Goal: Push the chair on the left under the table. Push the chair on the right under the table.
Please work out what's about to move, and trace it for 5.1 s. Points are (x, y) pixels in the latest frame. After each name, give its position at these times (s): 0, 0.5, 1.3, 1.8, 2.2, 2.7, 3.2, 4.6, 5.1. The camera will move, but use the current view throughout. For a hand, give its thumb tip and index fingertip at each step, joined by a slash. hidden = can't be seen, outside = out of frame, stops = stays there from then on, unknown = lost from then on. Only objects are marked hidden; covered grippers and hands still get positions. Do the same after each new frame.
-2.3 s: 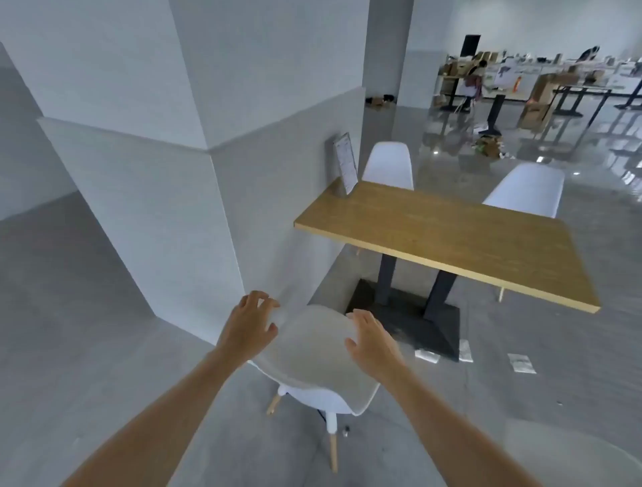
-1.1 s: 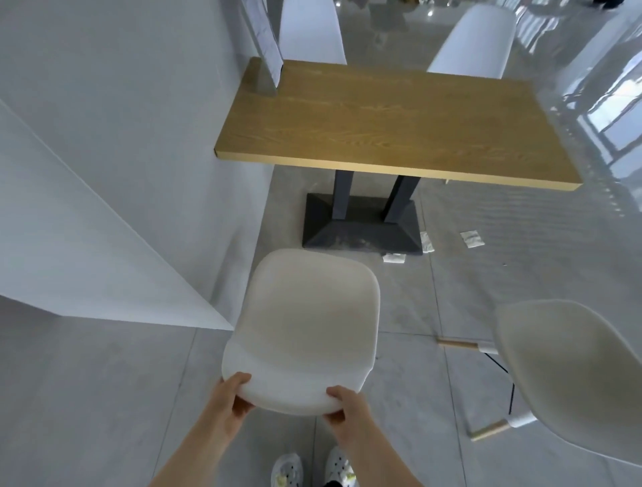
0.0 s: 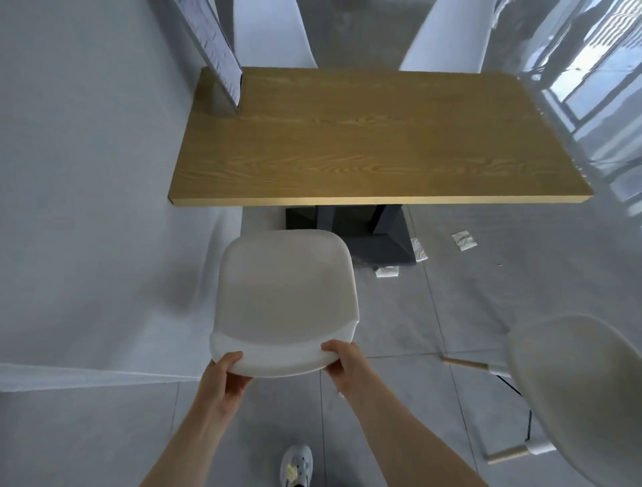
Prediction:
white plastic chair with wooden legs: (286, 306) (283, 303) (285, 288) stops
white plastic chair with wooden legs: (584, 397) (584, 397) (584, 397) outside outside outside (548, 359) (472, 290) (462, 289)
left hand: (246, 353)/(241, 338) (239, 349)/(236, 343) outside outside outside outside outside (539, 324)/(537, 318) (511, 327)/(513, 322)
right hand: (320, 351)/(321, 338) (333, 346)/(327, 336) outside outside outside outside outside (594, 322)/(588, 312) (579, 327)/(574, 316)

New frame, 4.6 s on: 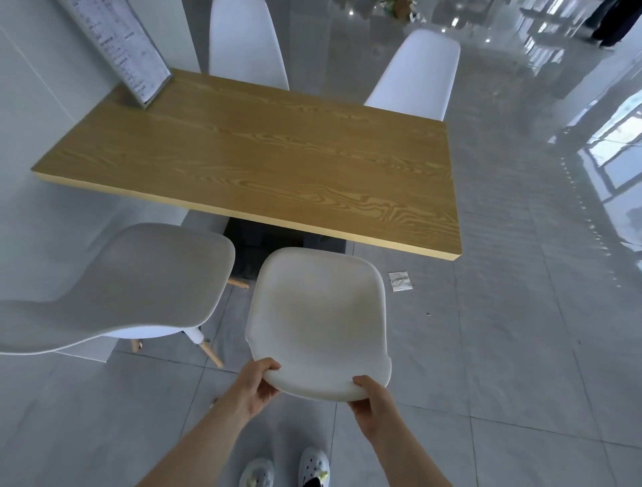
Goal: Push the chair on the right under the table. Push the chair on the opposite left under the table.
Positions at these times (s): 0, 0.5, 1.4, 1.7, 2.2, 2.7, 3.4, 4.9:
white plastic chair with wooden legs: (319, 326) (304, 327) (313, 335) stops
white plastic chair with wooden legs: (416, 80) (416, 80) (416, 80) (416, 80) (416, 80) (416, 80) (416, 80) (429, 61)
left hand: (282, 369)/(285, 363) (260, 366)/(264, 360) (437, 347)/(445, 347) (506, 325)/(505, 322) (549, 198)/(547, 200) (551, 118)/(554, 119) (517, 50)/(521, 48) (450, 42)/(449, 50)
right hand: (350, 382)/(354, 371) (331, 383)/(335, 372) (557, 418)/(547, 400) outside/(640, 353) (641, 212)/(628, 207) (624, 114)/(613, 113) (565, 32)/(559, 30) (427, 29)/(426, 26)

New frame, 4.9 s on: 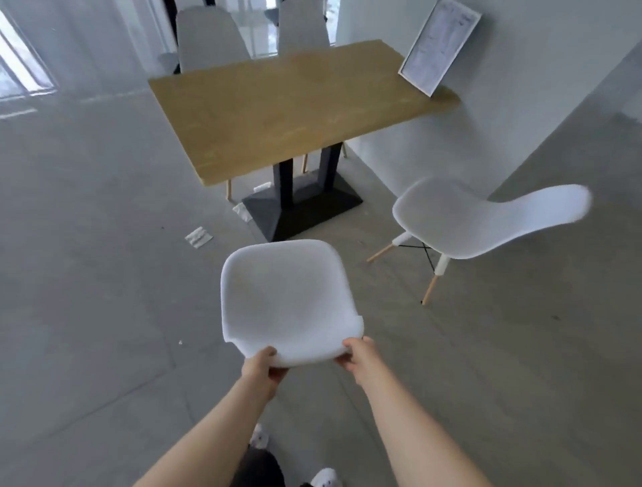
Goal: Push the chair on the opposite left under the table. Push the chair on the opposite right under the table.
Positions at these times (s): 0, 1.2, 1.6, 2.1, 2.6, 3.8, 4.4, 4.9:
white plastic chair with wooden legs: (289, 303) (339, 246) (341, 231) (336, 219) (334, 222) (329, 218) stops
white plastic chair with wooden legs: (471, 219) (471, 219) (471, 219) (471, 219) (471, 219) (479, 215) (476, 225) (463, 203)
left hand: (277, 351)/(269, 346) (378, 250)/(369, 244) (380, 228)/(371, 223) (368, 210)/(359, 206) (367, 213)/(357, 213) (556, 228)/(559, 227) (558, 218)/(543, 223) (537, 192)/(533, 189)
right hand: (342, 347)/(346, 338) (407, 230)/(401, 231) (406, 211)/(400, 209) (396, 195)/(395, 189) (398, 197)/(393, 197) (594, 205)/(578, 202) (575, 193)/(570, 193) (554, 175)/(550, 174)

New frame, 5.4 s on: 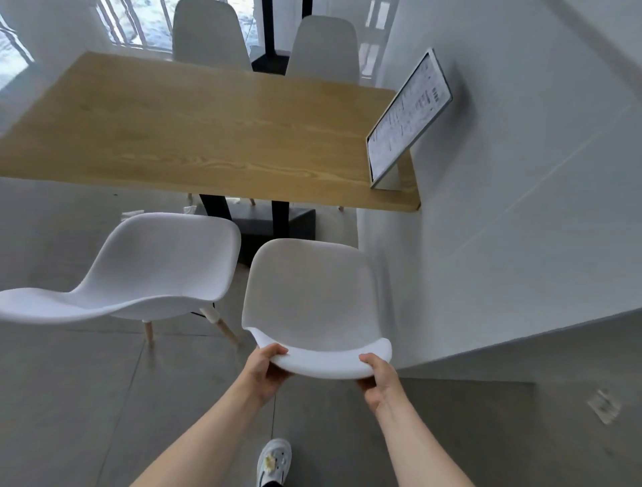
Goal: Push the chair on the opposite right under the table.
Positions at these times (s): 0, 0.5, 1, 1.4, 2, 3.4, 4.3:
white plastic chair with wooden legs: (150, 273) (150, 273) (150, 273) (150, 273) (150, 273) (124, 274) (125, 271)
white plastic chair with wooden legs: (314, 309) (316, 270) (318, 273) (320, 277) (316, 277) (279, 266) (278, 277)
left hand: (288, 355)/(289, 343) (295, 305)/(295, 293) (297, 313)/(297, 296) (296, 318)/(298, 305) (199, 290)/(202, 294) (52, 309)/(47, 296) (29, 308)/(47, 308)
right hand: (356, 360)/(360, 354) (356, 313)/(359, 309) (361, 317)/(362, 312) (361, 319)/(362, 316) (333, 315)/(338, 317) (298, 307)/(304, 302) (282, 316)/(286, 318)

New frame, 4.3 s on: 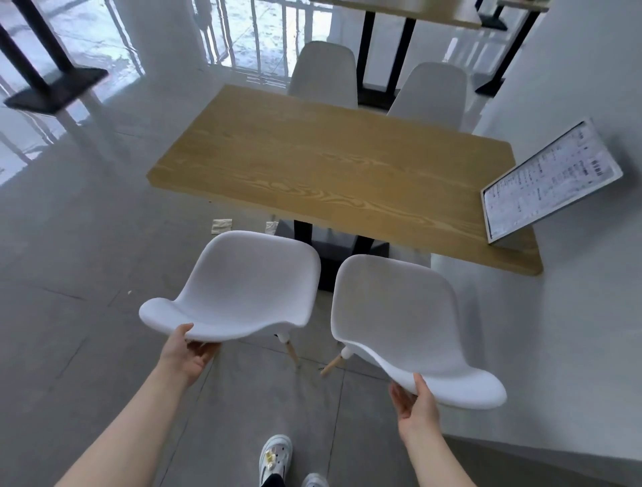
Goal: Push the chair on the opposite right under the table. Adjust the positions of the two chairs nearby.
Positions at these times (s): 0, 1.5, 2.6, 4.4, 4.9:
white plastic chair with wooden legs: (244, 288) (275, 190) stops
white plastic chair with wooden legs: (406, 329) (423, 301) stops
left hand: (196, 322)/(203, 322) outside (134, 27)/(139, 29) (384, 14)/(383, 14) (412, 41)/(410, 39)
right hand: (413, 373)/(410, 374) (101, 197)/(96, 191) (183, 66)/(183, 60) unknown

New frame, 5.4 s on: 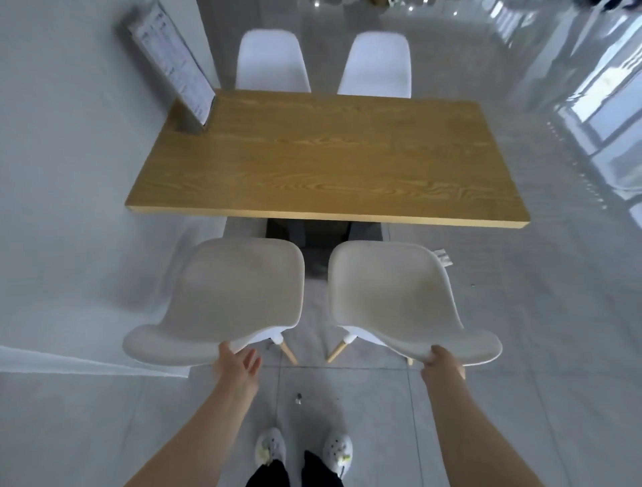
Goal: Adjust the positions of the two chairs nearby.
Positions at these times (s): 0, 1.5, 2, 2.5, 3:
white plastic chair with wooden legs: (401, 301) (386, 296) (389, 298) (391, 300) (373, 316)
left hand: (231, 339)/(241, 339) (215, 334)/(206, 320) (214, 336)/(208, 329) (222, 338)/(195, 310) (218, 418)/(232, 355)
right hand: (426, 345)/(434, 349) (394, 337)/(402, 329) (395, 339)/(403, 332) (398, 342)/(405, 338) (412, 343)/(415, 322)

